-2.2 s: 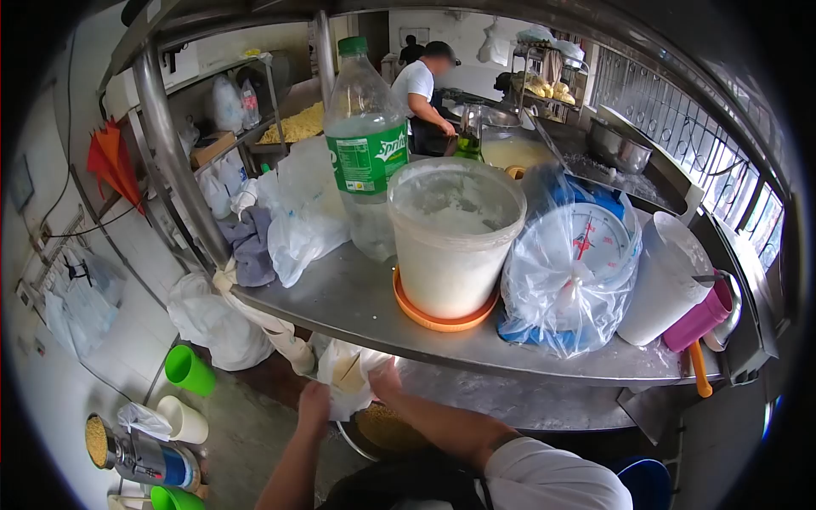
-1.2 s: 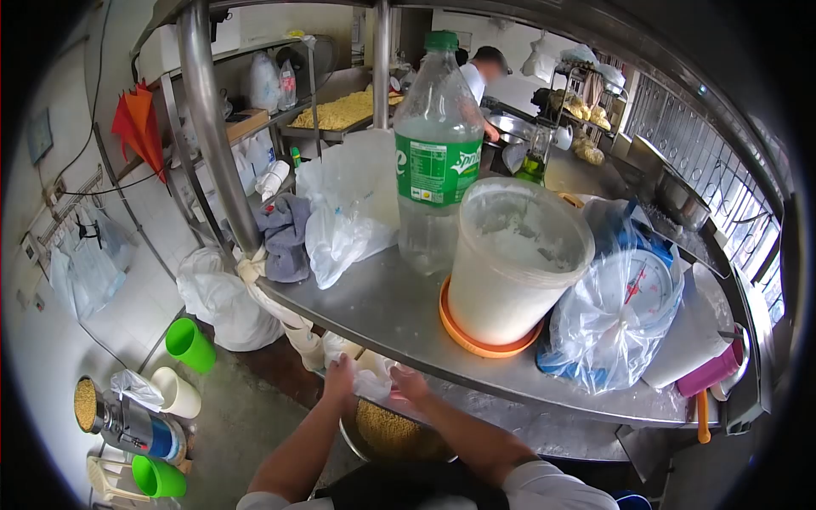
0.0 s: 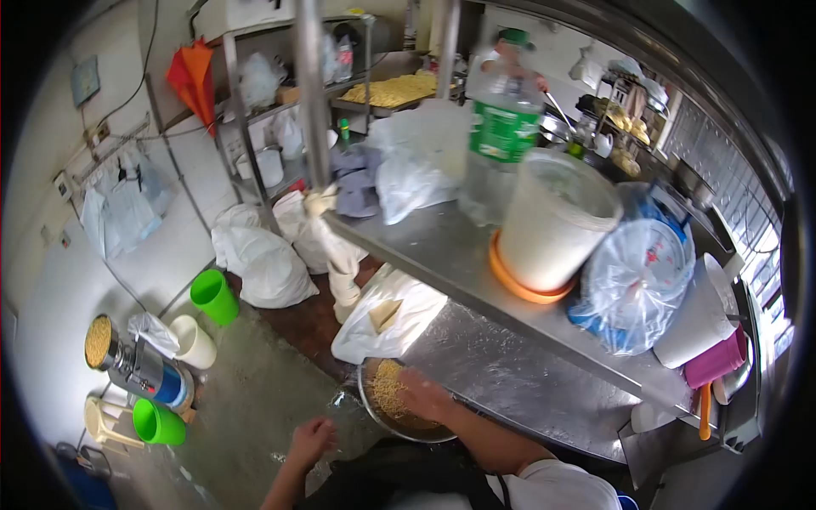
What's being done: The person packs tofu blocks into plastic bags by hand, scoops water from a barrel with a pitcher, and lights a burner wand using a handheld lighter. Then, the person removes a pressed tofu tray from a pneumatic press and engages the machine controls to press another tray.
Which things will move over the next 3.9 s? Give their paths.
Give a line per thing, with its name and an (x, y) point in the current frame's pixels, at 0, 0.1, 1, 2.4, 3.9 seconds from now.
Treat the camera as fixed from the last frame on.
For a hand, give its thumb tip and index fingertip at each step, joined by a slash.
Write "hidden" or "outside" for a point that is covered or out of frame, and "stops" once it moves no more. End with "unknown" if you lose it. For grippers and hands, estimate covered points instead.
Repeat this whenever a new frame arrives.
left hand: (332, 424)/(334, 426) (297, 429)/(300, 430) (185, 479)/(189, 482) unknown
right hand: (401, 391)/(401, 372) (413, 378)/(421, 360) (301, 405)/(309, 405) (111, 450)/(115, 446) unknown

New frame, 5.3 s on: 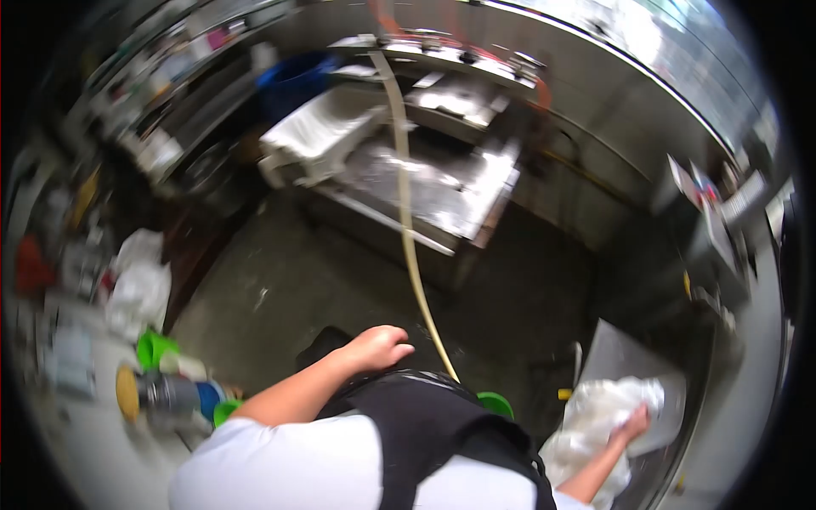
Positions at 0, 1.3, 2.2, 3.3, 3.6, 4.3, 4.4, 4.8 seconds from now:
full white plastic bag of tofu: (612, 408) (196, 267) (167, 176) (152, 118) (159, 128) (163, 131) (163, 131) (160, 123)
left hand: (410, 346)/(405, 338) (205, 290)/(222, 290) (169, 208)/(181, 207) (131, 143)/(124, 146) (130, 146)/(126, 147) (130, 144)/(127, 145) (130, 143)/(126, 144) (159, 133)/(146, 137)
right hand: (644, 401)/(637, 402) (185, 253)/(185, 255) (162, 162)/(163, 166) (164, 113)/(164, 115) (168, 126)/(169, 126) (175, 134)/(178, 134) (176, 134)/(181, 134) (174, 115)/(174, 106)

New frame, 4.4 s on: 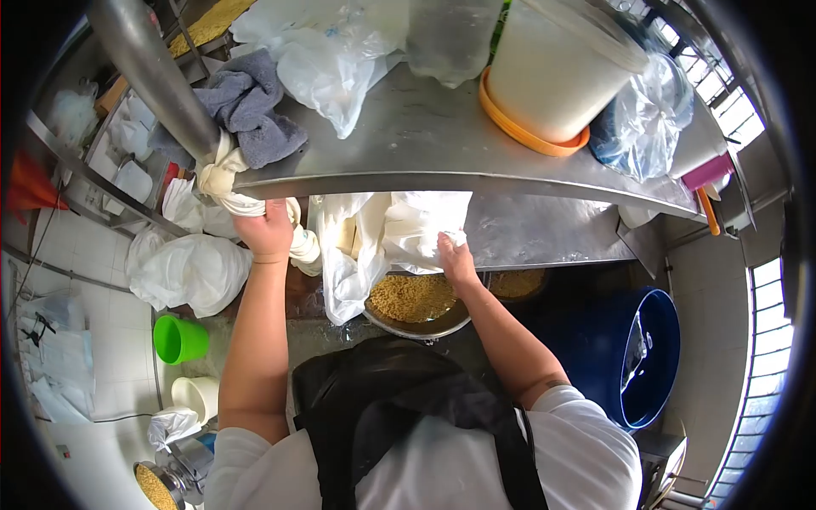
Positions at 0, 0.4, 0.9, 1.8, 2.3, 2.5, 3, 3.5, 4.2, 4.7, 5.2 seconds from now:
full white plastic bag of tofu: (425, 229) (440, 234) (454, 228) (473, 234) (464, 238) (478, 238) stops
long pale tofu block: hidden hidden hidden hidden (373, 228) (373, 228) (371, 230) (372, 231) (380, 224) (352, 282) (494, 229)
left hand: (278, 181)/(264, 168) (410, 279)/(357, 244) (458, 246)/(422, 242) (426, 252)/(415, 235) (384, 275)/(377, 268) (362, 275)/(356, 268) (370, 268)/(368, 263) (361, 254)/(361, 255) (371, 216)/(373, 220) (333, 317)/(322, 313) (468, 222)/(455, 212)
right hand: (441, 232)/(450, 226) (486, 195)/(507, 163) (508, 211)/(509, 217) (518, 240)/(532, 208) (521, 222)/(516, 208) (449, 250)/(440, 236) (372, 247)/(390, 218) (378, 249)/(388, 225) (395, 230)/(388, 233) (366, 250)/(367, 238) (530, 206)/(522, 200)

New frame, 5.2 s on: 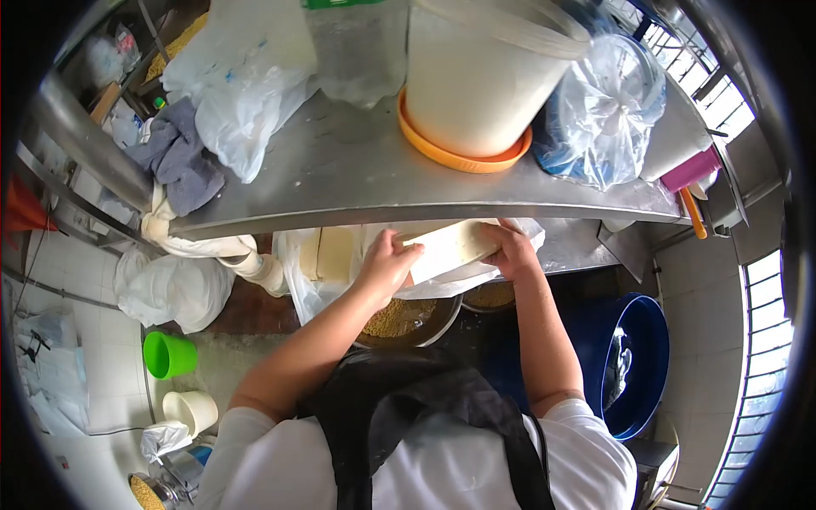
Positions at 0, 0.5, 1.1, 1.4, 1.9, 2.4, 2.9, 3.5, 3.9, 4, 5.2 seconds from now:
full white plastic bag of tofu: (459, 265) (459, 265) (459, 265) (424, 255) (432, 250) stops
long pale tofu block: (446, 247) (423, 234) stops
long pale tofu block: (335, 252) (335, 252) (335, 252) (335, 252) (335, 252) (337, 245) (332, 247) (316, 255) (318, 258) (319, 259) (306, 283)
left hand: (417, 243)/(405, 231) (381, 189)/(385, 198) (390, 178)/(389, 175) (380, 291)/(384, 280) (310, 278)/(308, 279) (297, 299)/(279, 282) (296, 294)/(287, 279) (296, 258)/(310, 262) (302, 266)/(311, 267) (307, 272)/(312, 272) (293, 300)/(295, 289)
right hand: (487, 221)/(481, 213) (468, 206)/(470, 195) (469, 200)/(467, 190) (476, 243)/(472, 237) (358, 306)/(359, 300) (292, 248)/(311, 239) (306, 236)/(315, 231) (305, 229)/(309, 227) (312, 252)/(316, 257) (314, 256)/(317, 263) (324, 258)/(343, 221)

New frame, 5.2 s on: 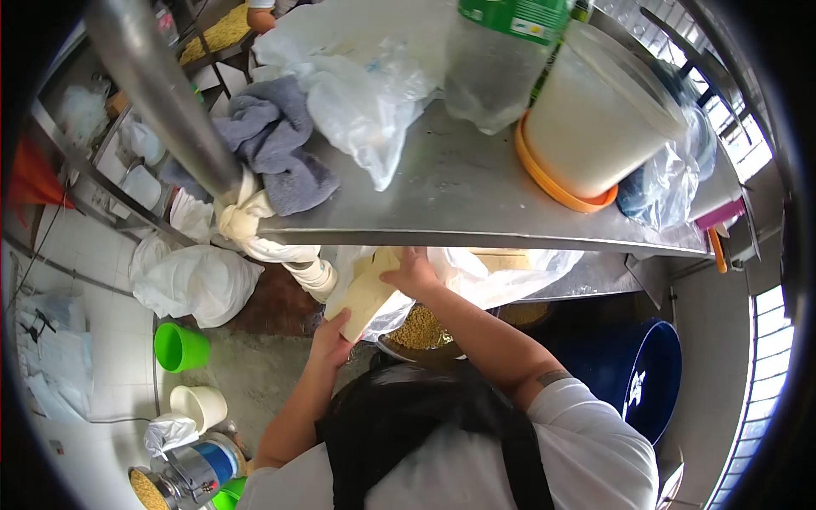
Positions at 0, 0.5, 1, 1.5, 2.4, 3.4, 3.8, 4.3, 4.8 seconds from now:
thin white plastic bag of tofu: (366, 293) (366, 293) (366, 293) (366, 293) (366, 293) (366, 293) (372, 279) (382, 265) (388, 268)
full white plastic bag of tofu: (504, 274) (504, 274) (504, 274) (500, 280) (516, 270) (485, 271) stops
long pale tofu block: (363, 293) (394, 332) (514, 244) (494, 260) (508, 263) (481, 246) (481, 246) hidden hidden
left hand: (347, 309)/(346, 297) (352, 342)/(345, 325) (490, 221)/(484, 199) (469, 257)/(455, 249) (519, 296)/(517, 253) (390, 241)/(379, 237) (338, 309)/(318, 313) (340, 210)/(336, 212) (390, 262)/(370, 234)
right hand: (385, 269)/(405, 233) (425, 317)/(428, 283) (564, 225)/(555, 212) (534, 241)/(531, 240) (555, 288)/(549, 289) (615, 233)/(615, 227) (464, 338)/(460, 321) (458, 320)/(459, 297) (520, 302)/(535, 302)

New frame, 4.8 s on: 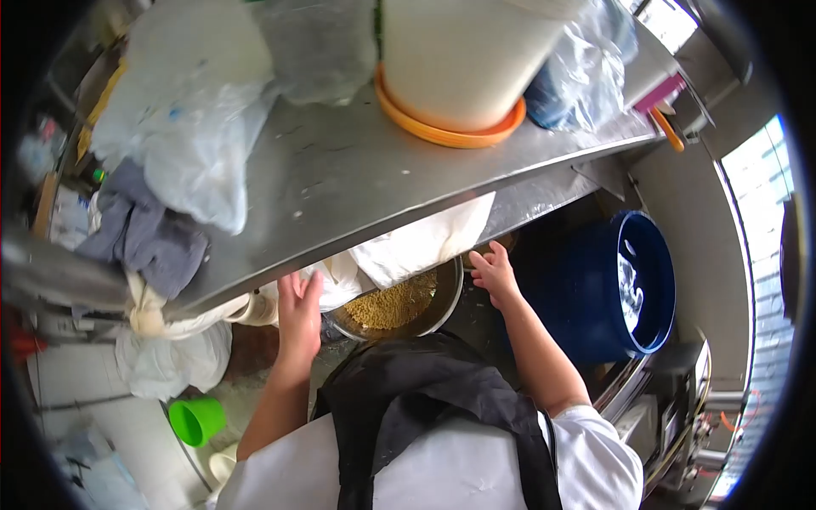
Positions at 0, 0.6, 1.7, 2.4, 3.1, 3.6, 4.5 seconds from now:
full white plastic bag of tofu: (421, 242) (432, 224) (364, 204) stops
translucent white plastic pitcher: (591, 148) (591, 148) (591, 148) (591, 148) (582, 155) (622, 156) (610, 293)
left hand: (316, 272)/(289, 250) (379, 156)/(380, 154) (345, 241)/(341, 242) (437, 278)/(410, 244) (515, 285)/(498, 275) (487, 353)/(466, 353) (514, 297)/(494, 290)
right hand: (472, 251)/(489, 242) (464, 242)/(477, 208) (486, 277)/(484, 281) (566, 318)/(569, 315) (597, 118)/(602, 118) (647, 150)/(643, 154) (622, 273)/(624, 270)

